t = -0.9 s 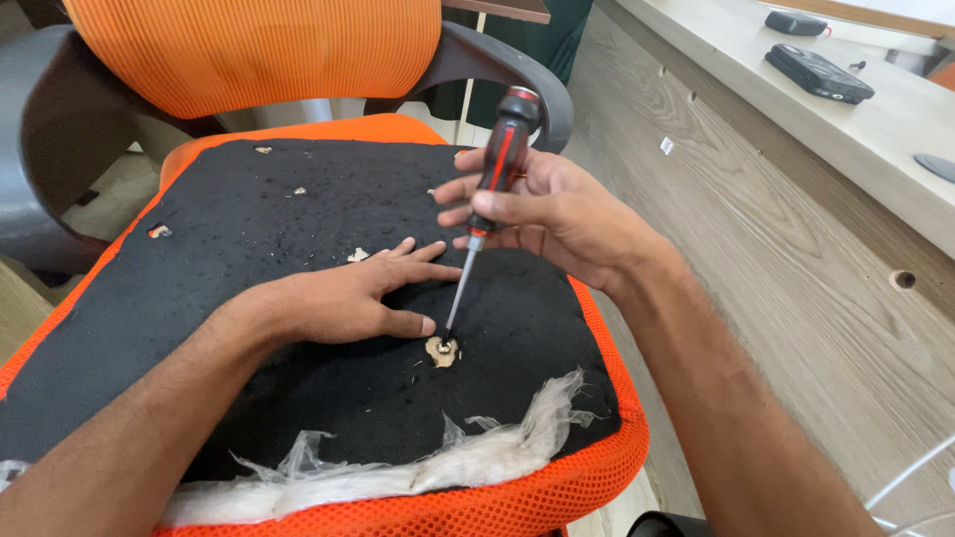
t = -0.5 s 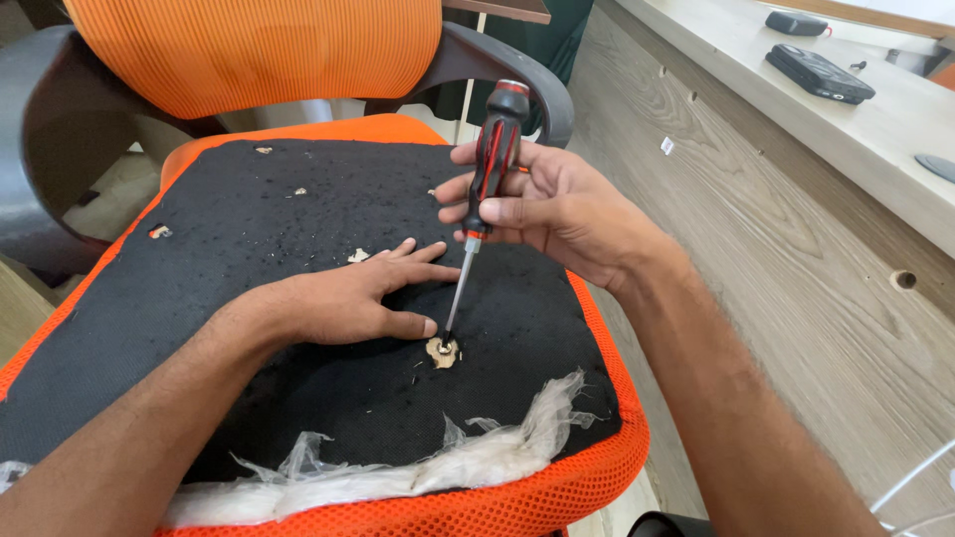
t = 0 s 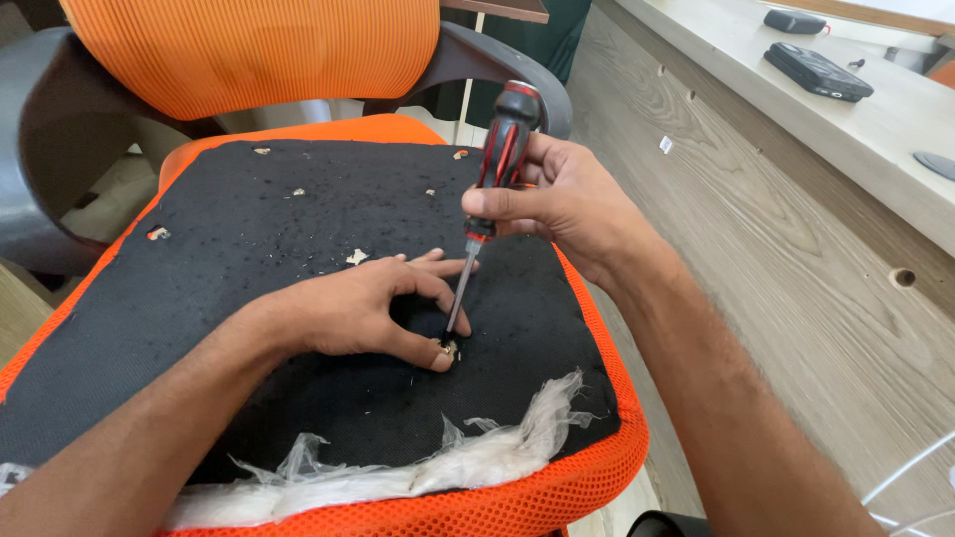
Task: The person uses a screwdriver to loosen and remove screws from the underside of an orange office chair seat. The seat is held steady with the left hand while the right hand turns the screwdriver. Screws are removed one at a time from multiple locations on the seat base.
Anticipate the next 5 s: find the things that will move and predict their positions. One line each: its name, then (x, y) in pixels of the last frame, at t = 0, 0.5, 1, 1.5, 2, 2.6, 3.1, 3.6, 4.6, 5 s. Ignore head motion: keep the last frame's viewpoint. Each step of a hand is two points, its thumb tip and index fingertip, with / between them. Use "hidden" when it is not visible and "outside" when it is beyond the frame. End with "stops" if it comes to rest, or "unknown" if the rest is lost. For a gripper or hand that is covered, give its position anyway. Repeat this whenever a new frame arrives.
left hand: (439, 368)/(462, 335) (443, 359)/(434, 339) stops

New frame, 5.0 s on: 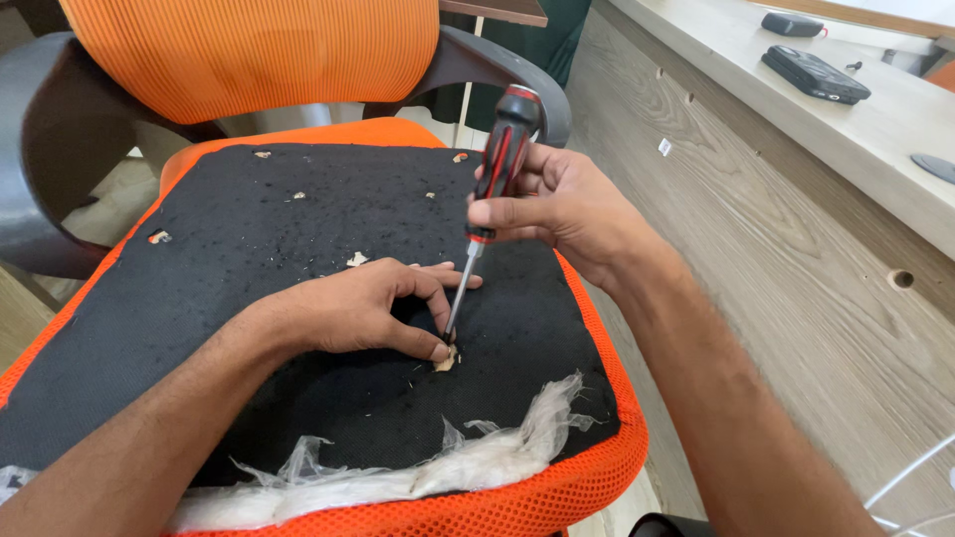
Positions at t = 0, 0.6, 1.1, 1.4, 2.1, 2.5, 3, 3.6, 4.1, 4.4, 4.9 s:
left hand: (439, 362)/(436, 343) (439, 358)/(434, 341) (440, 359)/(436, 342) (439, 359)/(435, 343) (439, 359)/(435, 344) (440, 358)/(436, 342) (439, 360)/(437, 344) (440, 361)/(437, 344) (443, 361)/(436, 346) (442, 361)/(435, 343) (464, 289)/(474, 256)

